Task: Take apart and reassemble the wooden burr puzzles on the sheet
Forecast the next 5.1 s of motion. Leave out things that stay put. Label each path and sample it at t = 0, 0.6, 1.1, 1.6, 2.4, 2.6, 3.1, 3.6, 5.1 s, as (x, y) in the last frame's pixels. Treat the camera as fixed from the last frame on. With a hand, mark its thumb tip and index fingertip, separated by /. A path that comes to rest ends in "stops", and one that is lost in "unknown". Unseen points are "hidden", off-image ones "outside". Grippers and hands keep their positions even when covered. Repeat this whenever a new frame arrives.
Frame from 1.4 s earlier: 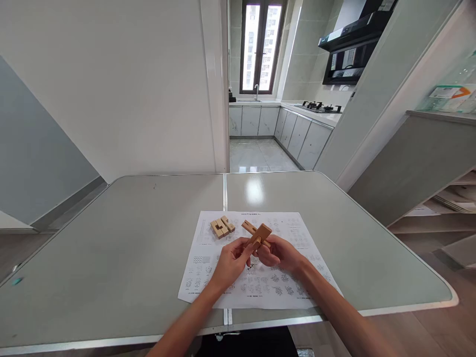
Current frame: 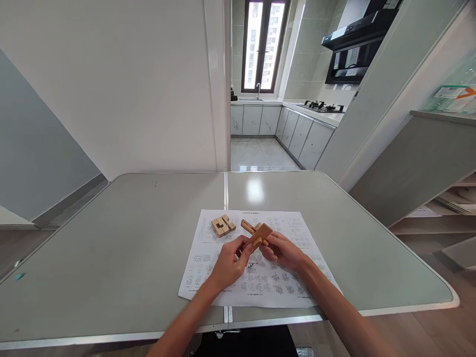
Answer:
dark wooden notched puzzle slat: (254, 234) (253, 234) (253, 233) (266, 213) (293, 213) stops
light wooden burr puzzle: (222, 227) (222, 227) (222, 227) (222, 227) (222, 227) (222, 227) (225, 223) (241, 239) (244, 233)
light wooden notched puzzle block: (229, 222) (229, 222) (229, 222) (229, 222) (229, 222) (229, 222) (230, 220) (249, 239) (246, 242)
left hand: (255, 244)/(253, 253) (252, 240)/(250, 251) (246, 235)/(247, 244) (243, 231)/(245, 236) (246, 235)/(247, 241) (237, 233)/(237, 230) (230, 229)/(222, 212) (249, 254)/(246, 225) (250, 247)/(245, 225)
right hand: (263, 234)/(270, 250) (262, 236)/(268, 252) (261, 239)/(266, 250) (271, 218)/(273, 230) (278, 215)/(281, 223) (264, 223)/(267, 229) (256, 231)/(259, 236) (256, 232)/(259, 237) (255, 234)/(248, 228)

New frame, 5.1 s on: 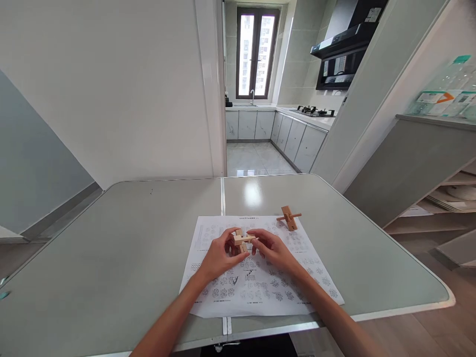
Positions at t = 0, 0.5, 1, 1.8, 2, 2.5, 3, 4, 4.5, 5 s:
light wooden burr puzzle: (241, 241) (241, 243) (238, 238) (241, 244) (241, 244) (225, 231) (226, 231) (233, 235) (237, 241) (241, 243)
light wooden notched puzzle block: (244, 248) (244, 248) (244, 248) (242, 249) (242, 250) (241, 250) (244, 241) (255, 237) (249, 241) (249, 241)
left hand: (248, 254)/(242, 232) (251, 259)/(245, 236) (248, 252)/(241, 233) (251, 260)/(245, 238) (250, 259)/(244, 238) (236, 234)/(227, 225) (238, 236)/(227, 225) (245, 246)/(234, 228) (249, 254)/(240, 232) (252, 258)/(243, 234)
right hand: (253, 241)/(246, 235) (253, 242)/(248, 238) (252, 242)/(249, 233) (251, 242)/(249, 241) (251, 242)/(249, 239) (245, 263)/(239, 249) (249, 248)/(248, 245) (257, 236)/(255, 225) (254, 243)/(249, 235) (253, 245)/(246, 239)

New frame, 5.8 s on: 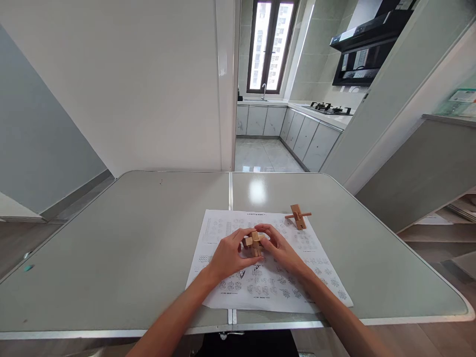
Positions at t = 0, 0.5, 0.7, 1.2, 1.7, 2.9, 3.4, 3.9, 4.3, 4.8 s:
light wooden burr puzzle: (253, 243) (253, 241) (254, 240) (257, 233) (280, 215) stops
left hand: (262, 259)/(258, 233) (261, 256)/(255, 232) (260, 256)/(257, 231) (256, 247)/(254, 222) (250, 239)/(251, 226) (252, 249)/(256, 250) stops
right hand: (261, 237)/(255, 230) (261, 235)/(257, 239) (262, 235)/(259, 242) (266, 229)/(264, 237) (281, 219)/(283, 218) (258, 237)/(260, 241) (258, 240)/(257, 245) stops

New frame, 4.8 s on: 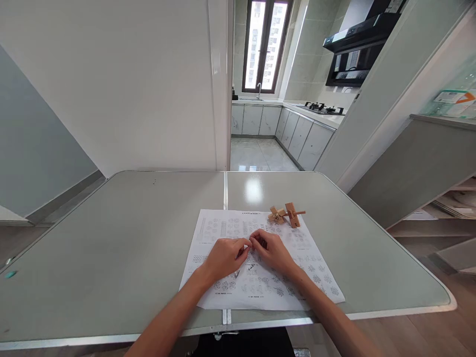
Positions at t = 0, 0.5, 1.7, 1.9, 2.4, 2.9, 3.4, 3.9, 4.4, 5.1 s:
dark wooden notched puzzle slat: (293, 215) (293, 215) (293, 215) (293, 215) (293, 215) (291, 214) (279, 210) (251, 228) (247, 234) (248, 233)
left hand: (247, 249)/(251, 250) (246, 249)/(250, 250) (247, 249)/(251, 249) (247, 250)/(250, 249) (247, 250)/(251, 251) (246, 250)/(251, 250) (245, 245)/(249, 245) (251, 245)/(240, 219) (254, 252)/(244, 221) (239, 233)/(247, 220)
right hand: (252, 240)/(251, 245) (253, 241)/(252, 246) (253, 240)/(251, 245) (252, 239)/(251, 245) (276, 217)/(274, 223) (289, 213)/(287, 218) (273, 219)/(267, 228) (251, 240)/(248, 247) (252, 243)/(250, 250) (253, 239)/(247, 241)

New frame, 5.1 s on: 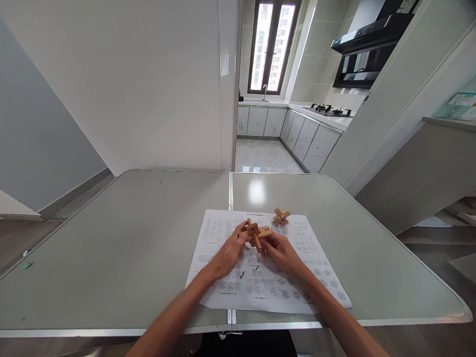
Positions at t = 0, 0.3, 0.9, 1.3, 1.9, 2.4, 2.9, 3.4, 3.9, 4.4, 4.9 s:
dark wooden notched puzzle slat: (254, 233) (254, 233) (254, 231) (251, 232) (251, 232) (262, 217) (260, 218) (260, 219) (253, 225) (257, 235) (253, 238)
dark wooden slotted puzzle slat: (264, 232) (264, 231) (264, 230) (260, 233) (258, 236) (263, 222) (263, 222) (263, 222) (256, 231) (253, 234) (260, 240)
dark wooden puzzle slat with cutout: (257, 240) (257, 240) (258, 239) (254, 239) (253, 240) (239, 228) (231, 227) (227, 226) (221, 224) stops
left hand: (246, 232)/(253, 220) (246, 233)/(253, 220) (251, 237)/(252, 221) (259, 250)/(250, 221) (261, 251)/(255, 229) (250, 237)/(234, 213) (239, 235)/(224, 210) (233, 231)/(219, 211) (241, 224)/(245, 225) (243, 224)/(242, 235) (251, 232)/(252, 242)
right hand: (258, 239)/(253, 241) (259, 239)/(254, 243) (259, 239)/(255, 243) (257, 242)/(251, 245) (255, 245)/(251, 247) (265, 229)/(262, 233) (266, 228)/(263, 234) (266, 228)/(263, 234) (261, 235)/(259, 241) (260, 239)/(253, 229) (272, 240)/(255, 230)

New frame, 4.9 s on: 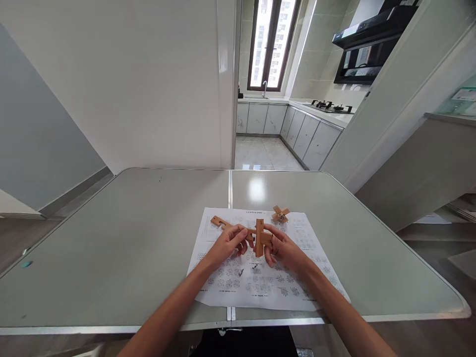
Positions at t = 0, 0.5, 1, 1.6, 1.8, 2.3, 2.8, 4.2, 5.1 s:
dark wooden notched puzzle slat: (252, 236) (254, 238) (252, 233) (255, 233) (249, 226) (245, 241) (242, 242) (246, 242) (240, 237)
dark wooden slotted puzzle slat: (260, 238) (262, 241) (261, 238) (269, 237) (277, 234) (258, 234) (257, 231) (253, 242) (245, 235)
dark wooden puzzle slat with cutout: (221, 223) (221, 223) (221, 223) (221, 223) (221, 223) (221, 223) hidden hidden (232, 232)
left hand: (250, 229)/(251, 239) (252, 232)/(251, 243) (249, 228)/(247, 239) (247, 225)/(247, 235) (241, 220)/(241, 231) (246, 230)/(239, 239) (238, 229)/(233, 235) (236, 228)/(237, 231) (250, 243)/(248, 224)
right hand: (271, 238)/(254, 227) (273, 238)/(256, 229) (268, 233)/(258, 229) (271, 229)/(266, 230) (276, 224)/(269, 228) (257, 234)/(255, 232) (258, 233)/(256, 227) (250, 256)/(248, 235) (269, 229)/(268, 220)

